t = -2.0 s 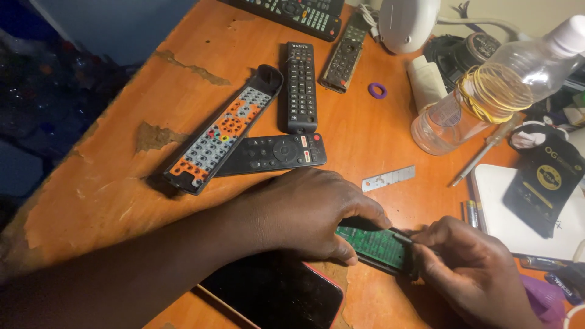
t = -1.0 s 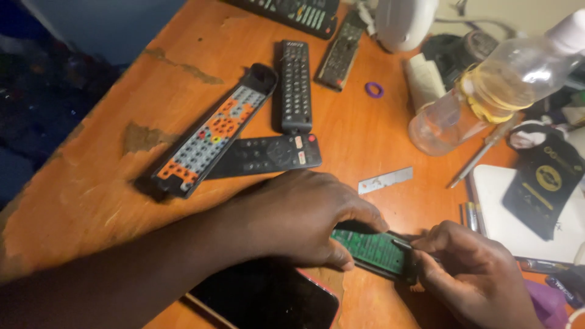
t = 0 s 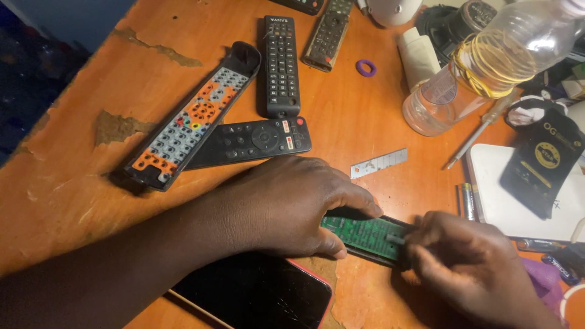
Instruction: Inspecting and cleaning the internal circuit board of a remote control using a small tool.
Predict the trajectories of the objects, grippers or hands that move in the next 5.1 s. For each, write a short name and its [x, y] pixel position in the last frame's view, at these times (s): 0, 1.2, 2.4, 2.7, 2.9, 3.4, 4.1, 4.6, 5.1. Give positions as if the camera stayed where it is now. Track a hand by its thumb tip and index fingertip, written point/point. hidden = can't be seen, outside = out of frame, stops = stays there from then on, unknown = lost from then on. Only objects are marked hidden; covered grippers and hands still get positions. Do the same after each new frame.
small thin dark tool: [398, 239] [388, 245] [391, 237] [393, 235] [393, 238] [390, 231] [392, 225] [404, 230] [396, 230]
left hand: [341, 257]/[374, 216] [342, 257]/[372, 220] [339, 257]/[372, 221] [341, 258]/[372, 220] [339, 257]/[373, 220] [337, 258]/[371, 220] [341, 257]/[359, 214] [344, 260]/[350, 217] [343, 256]/[357, 211]
right hand: [411, 253]/[418, 264] [401, 256]/[409, 267] [402, 250]/[409, 257] [403, 249]/[410, 256] [403, 251]/[409, 256] [400, 246]/[405, 254] [403, 239]/[404, 246] [414, 243]/[414, 244] [406, 241]/[407, 244]

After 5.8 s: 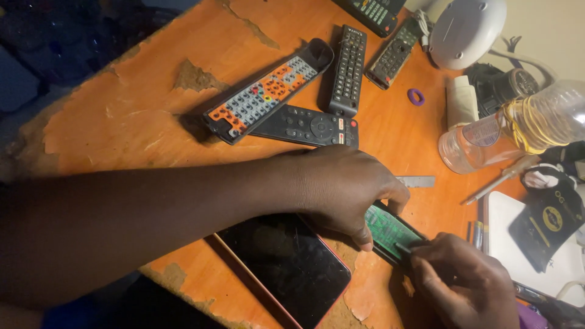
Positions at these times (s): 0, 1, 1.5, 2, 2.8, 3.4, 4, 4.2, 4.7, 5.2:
small thin dark tool: [405, 249] [407, 251] [401, 258] [404, 253] [403, 260] [405, 254] [412, 247] [410, 253] [412, 245] [431, 240]
right hand: [415, 260]/[413, 266] [415, 263]/[416, 265] [412, 267]/[415, 273] [415, 264]/[415, 271] [414, 266]/[419, 272] [416, 265]/[418, 271] [422, 259]/[425, 271] [417, 263]/[418, 274] [422, 257]/[424, 268] [442, 249]/[440, 257]

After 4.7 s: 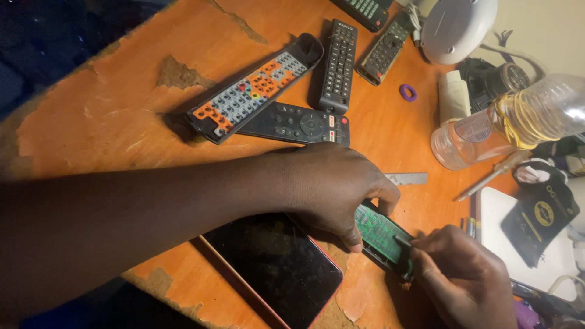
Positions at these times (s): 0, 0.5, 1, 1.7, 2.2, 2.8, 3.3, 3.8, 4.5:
small thin dark tool: [404, 241] [422, 237] [390, 248] [397, 238] [394, 239] [389, 258] [392, 253] [391, 248] [384, 259]
right hand: [414, 254]/[416, 264] [433, 246]/[431, 253] [399, 259]/[402, 261] [407, 251]/[410, 260] [405, 255]/[405, 257] [387, 269]/[401, 283] [399, 265]/[399, 274] [401, 262]/[403, 271] [395, 268]/[399, 272]

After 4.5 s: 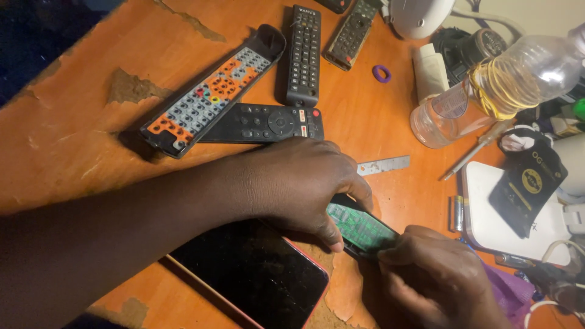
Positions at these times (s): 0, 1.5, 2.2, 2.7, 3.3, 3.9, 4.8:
small thin dark tool: [371, 255] [375, 250] [377, 239] [377, 238] [382, 227] stops
right hand: [383, 263]/[387, 266] [385, 261]/[386, 263] [389, 253]/[391, 257] [390, 252]/[391, 253] [395, 241]/[396, 243] [392, 247]/[391, 252] [393, 244]/[394, 246]

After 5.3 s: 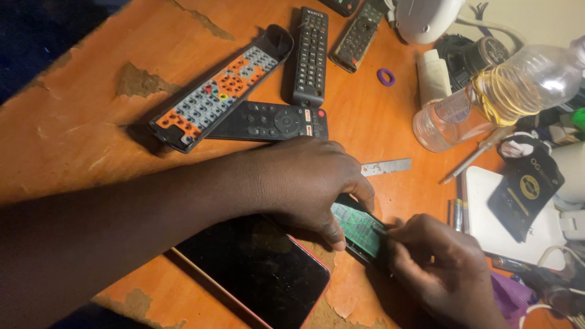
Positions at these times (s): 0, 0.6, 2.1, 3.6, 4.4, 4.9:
small thin dark tool: [380, 231] [378, 233] [376, 247] [369, 252] [522, 212] [526, 209]
right hand: [391, 246]/[391, 249] [390, 247]/[390, 251] [386, 258]/[386, 270] [375, 258]/[386, 273] [530, 219]/[523, 223] [524, 204]/[515, 213]

